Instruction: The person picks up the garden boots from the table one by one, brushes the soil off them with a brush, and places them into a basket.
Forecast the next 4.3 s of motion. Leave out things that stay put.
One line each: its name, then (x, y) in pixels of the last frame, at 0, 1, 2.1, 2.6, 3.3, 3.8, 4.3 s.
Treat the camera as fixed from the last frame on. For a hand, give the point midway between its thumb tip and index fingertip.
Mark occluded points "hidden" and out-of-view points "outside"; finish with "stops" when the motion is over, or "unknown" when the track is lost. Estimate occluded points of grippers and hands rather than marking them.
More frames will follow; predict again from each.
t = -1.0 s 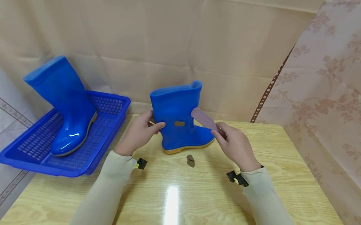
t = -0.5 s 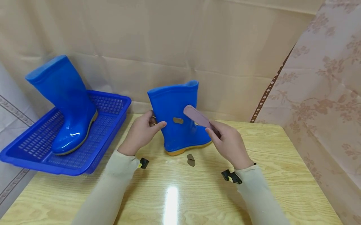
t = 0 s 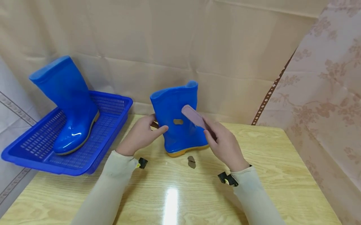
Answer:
mauve cleaning brush: (197, 120) (196, 127) (194, 131) (189, 127) (191, 123) (194, 129) (192, 124)
right hand: (205, 124) (203, 131) (201, 135) (196, 132) (199, 129) (201, 134) (200, 131)

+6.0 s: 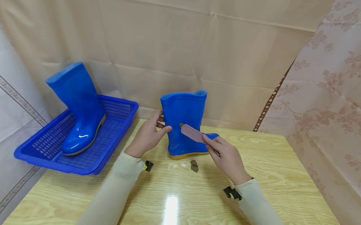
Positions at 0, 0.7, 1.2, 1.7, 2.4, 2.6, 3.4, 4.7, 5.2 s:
mauve cleaning brush: (197, 136) (192, 128) (200, 139) (190, 131) (199, 136) (193, 132) (198, 133) (211, 124) (218, 122)
left hand: (170, 120) (171, 120) (171, 120) (172, 120) (172, 120) (172, 121) (171, 120) (170, 120) (174, 126)
right hand: (205, 141) (200, 135) (207, 145) (197, 139) (205, 143) (201, 138) (205, 140) (218, 136) (224, 133)

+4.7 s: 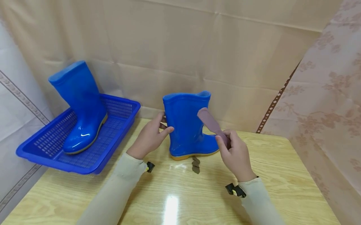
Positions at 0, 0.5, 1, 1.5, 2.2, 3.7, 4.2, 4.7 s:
blue rubber boot: (188, 128) (190, 129) (193, 127) (185, 116) (166, 133) (172, 126) (183, 124) (183, 122)
mauve cleaning brush: (213, 126) (220, 123) (223, 122) (226, 120) (223, 121) (215, 127) (212, 128) (211, 128)
left hand: (172, 120) (176, 127) (178, 126) (166, 109) (161, 106) (172, 117) (172, 114) (172, 121)
right hand: (220, 137) (227, 135) (229, 134) (231, 131) (228, 133) (221, 137) (219, 137) (218, 138)

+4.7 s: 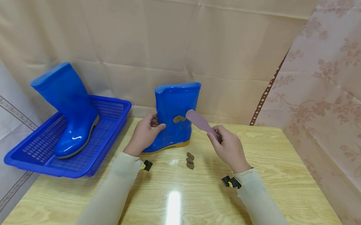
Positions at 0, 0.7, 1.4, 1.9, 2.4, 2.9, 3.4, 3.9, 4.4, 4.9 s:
blue rubber boot: (174, 119) (180, 124) (181, 121) stops
mauve cleaning brush: (202, 124) (202, 125) (200, 126) (193, 120) (193, 121) (195, 124) (197, 125) (195, 123) (196, 128) (195, 127)
left hand: (163, 119) (170, 119) (169, 117) (170, 119) (169, 116) (169, 116) (169, 117) (170, 120) stops
right hand: (210, 133) (209, 134) (207, 134) (202, 126) (201, 128) (203, 130) stops

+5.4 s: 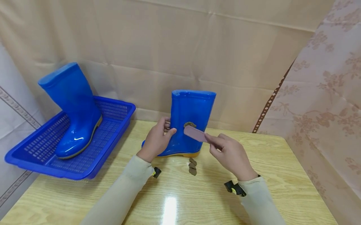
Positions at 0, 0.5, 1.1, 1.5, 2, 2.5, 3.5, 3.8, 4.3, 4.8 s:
mauve cleaning brush: (201, 136) (201, 134) (203, 127) (202, 129) (203, 126) (200, 143) (198, 135) (198, 144) (201, 134) (201, 143)
right hand: (209, 140) (209, 139) (210, 135) (210, 135) (211, 134) (208, 146) (207, 144) (206, 151) (210, 146) (210, 153)

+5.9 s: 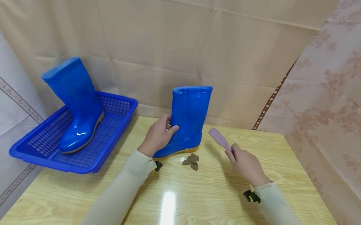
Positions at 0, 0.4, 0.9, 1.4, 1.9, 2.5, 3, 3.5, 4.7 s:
blue rubber boot: (186, 123) (186, 123) (186, 123) (178, 115) (163, 103) (104, 78) (97, 88) (105, 102) (106, 112)
mauve cleaning brush: (222, 141) (233, 150) (236, 151) (242, 155) (242, 157) (241, 156) (241, 156) (241, 156) (243, 161)
left hand: (176, 122) (176, 122) (176, 122) (172, 115) (154, 106) (100, 81) (87, 91) (98, 103) (147, 107)
right hand: (230, 154) (240, 162) (242, 163) (247, 164) (245, 172) (244, 171) (244, 170) (244, 171) (245, 158)

